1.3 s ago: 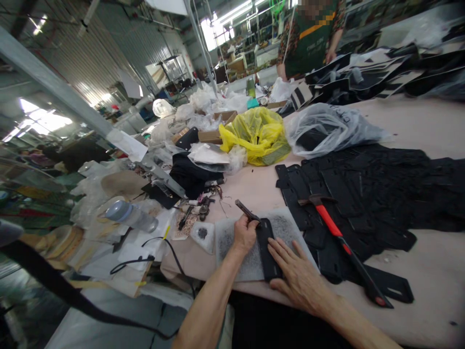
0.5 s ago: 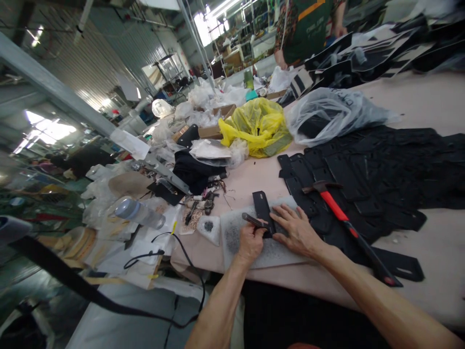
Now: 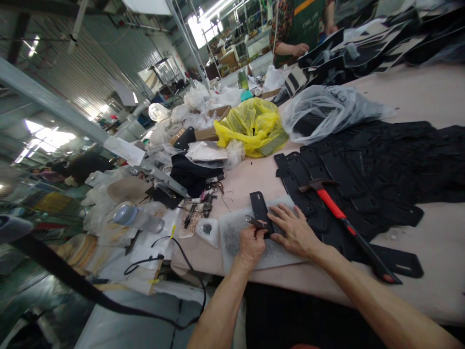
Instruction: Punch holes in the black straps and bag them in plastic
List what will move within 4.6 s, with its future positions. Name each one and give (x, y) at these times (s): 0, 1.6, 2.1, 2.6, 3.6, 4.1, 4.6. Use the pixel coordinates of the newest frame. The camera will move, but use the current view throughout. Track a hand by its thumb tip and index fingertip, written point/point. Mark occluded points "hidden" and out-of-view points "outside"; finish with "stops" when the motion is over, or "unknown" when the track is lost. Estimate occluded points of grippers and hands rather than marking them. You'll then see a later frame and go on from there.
red and black claw hammer: (347, 226) hidden hidden (351, 217) (343, 228) stops
metal hole punch: (257, 224) (267, 226) (268, 225) (267, 223) (227, 214) (210, 205) (198, 236)
left hand: (262, 230)/(267, 225) (266, 232)/(270, 225) (266, 232)/(270, 226) (264, 232)/(269, 227) (231, 223)/(232, 227) (215, 207)/(217, 210) (204, 237)/(207, 240)

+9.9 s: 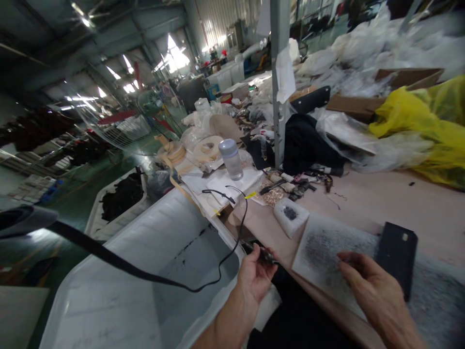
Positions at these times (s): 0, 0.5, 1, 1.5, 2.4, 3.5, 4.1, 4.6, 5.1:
metal hole punch: (260, 253) (276, 241) (290, 234) (323, 196) (331, 194) stops
black slotted strap: (396, 260) (396, 260) (396, 260) (396, 260) (396, 260) (396, 260) (400, 249) (445, 285) hidden
thin metal wire: (337, 256) (364, 229) (362, 237) (365, 242) (371, 247) hidden hidden hidden hidden
left hand: (256, 243)/(263, 249) (274, 234)/(279, 238) (297, 228)/(295, 234) (332, 203)/(323, 204) (368, 245)/(365, 258) (343, 202)/(348, 199) (400, 254)/(410, 245) (424, 284)/(433, 274) outside
right hand: (341, 261)/(340, 258) (365, 234)/(359, 232) (365, 248)/(354, 243) (371, 256)/(359, 250) (371, 257)/(362, 245) (445, 299)/(439, 289) (439, 294)/(423, 271) (454, 307)/outside outside

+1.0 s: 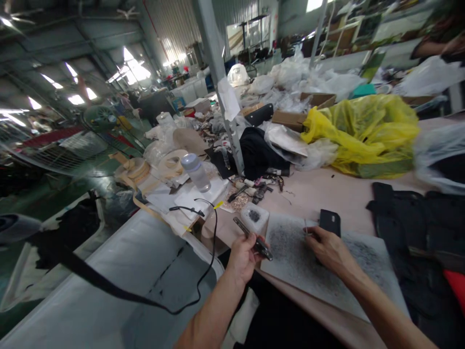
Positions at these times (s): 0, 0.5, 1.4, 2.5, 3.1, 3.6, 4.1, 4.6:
metal hole punch: (253, 238) (275, 198) (282, 195) stops
black slotted strap: (329, 236) (329, 236) (329, 236) (329, 236) (330, 231) (357, 252) hidden hidden
left hand: (255, 233)/(256, 238) (281, 203)/(276, 205) (309, 234)/(309, 245) (289, 201)/(293, 197) (330, 236)/(334, 227) (345, 256)/(349, 246) (374, 271)/(379, 271) (333, 263)/(334, 251)
right hand: (308, 237)/(302, 234) (313, 243)/(306, 239) (311, 244)/(305, 235) (358, 264)/(355, 257) (354, 261)/(344, 246) (362, 269)/(379, 257) outside outside

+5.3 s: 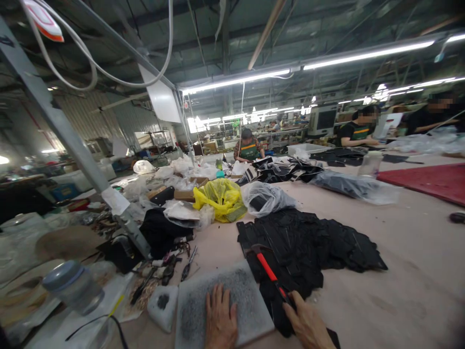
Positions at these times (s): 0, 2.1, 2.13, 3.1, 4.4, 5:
red and black claw hammer: (275, 281) (222, 261) stops
long black slotted strap: (325, 337) (321, 314) (321, 314) (340, 276) hidden hidden
pile of black straps: (302, 248) (302, 248) (302, 248) (302, 248) (308, 242) (304, 239)
left hand: (230, 303)/(229, 291) (226, 306)/(226, 290) (226, 306)/(226, 291) (267, 293)/(267, 287) (285, 255)/(268, 252) (276, 252)/(264, 250)

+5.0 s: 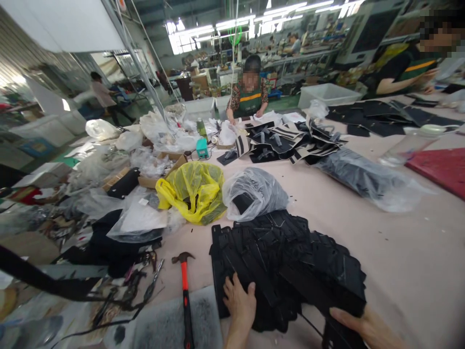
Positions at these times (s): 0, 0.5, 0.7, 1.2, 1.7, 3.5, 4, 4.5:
translucent white plastic bag: (254, 194) (254, 194) (254, 194) (254, 194) (254, 194) (260, 193) (255, 187) (231, 144)
pile of black straps: (283, 267) (281, 258) (289, 262) (291, 272) (292, 271) (288, 251) stops
left hand: (247, 285)/(235, 275) (225, 265)/(213, 263) (234, 259)/(226, 262) (242, 261)/(242, 261) (247, 260)/(248, 261) (233, 164)/(236, 159) (214, 161)/(218, 157) (162, 116)/(164, 126)
right hand: (331, 306)/(328, 305) (282, 263)/(294, 254) (275, 260)/(290, 252) (277, 265)/(283, 252) (274, 259)/(275, 252) unknown

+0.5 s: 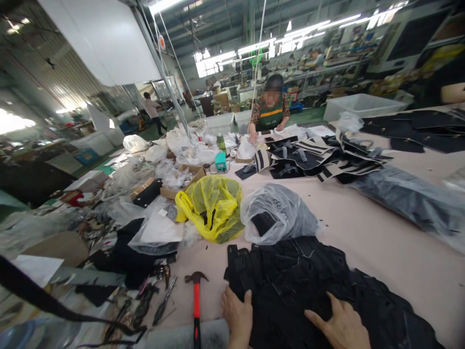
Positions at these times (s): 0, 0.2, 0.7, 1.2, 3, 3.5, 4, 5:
translucent white plastic bag: (278, 214) (278, 214) (278, 214) (278, 214) (284, 213) (279, 206) (257, 164) (258, 283)
pile of black straps: (309, 296) (320, 302) (326, 315) (331, 314) (355, 303) stops
left hand: (242, 294)/(228, 289) (253, 289)/(242, 290) (261, 293)/(261, 293) (268, 294)/(269, 294) (254, 181)/(258, 176) (235, 177)/(239, 173) (192, 140)/(192, 147) (243, 306)/(233, 267)
right hand: (313, 305)/(328, 295) (304, 300)/(323, 291) (307, 308)/(314, 291) (303, 299)/(303, 288) unknown

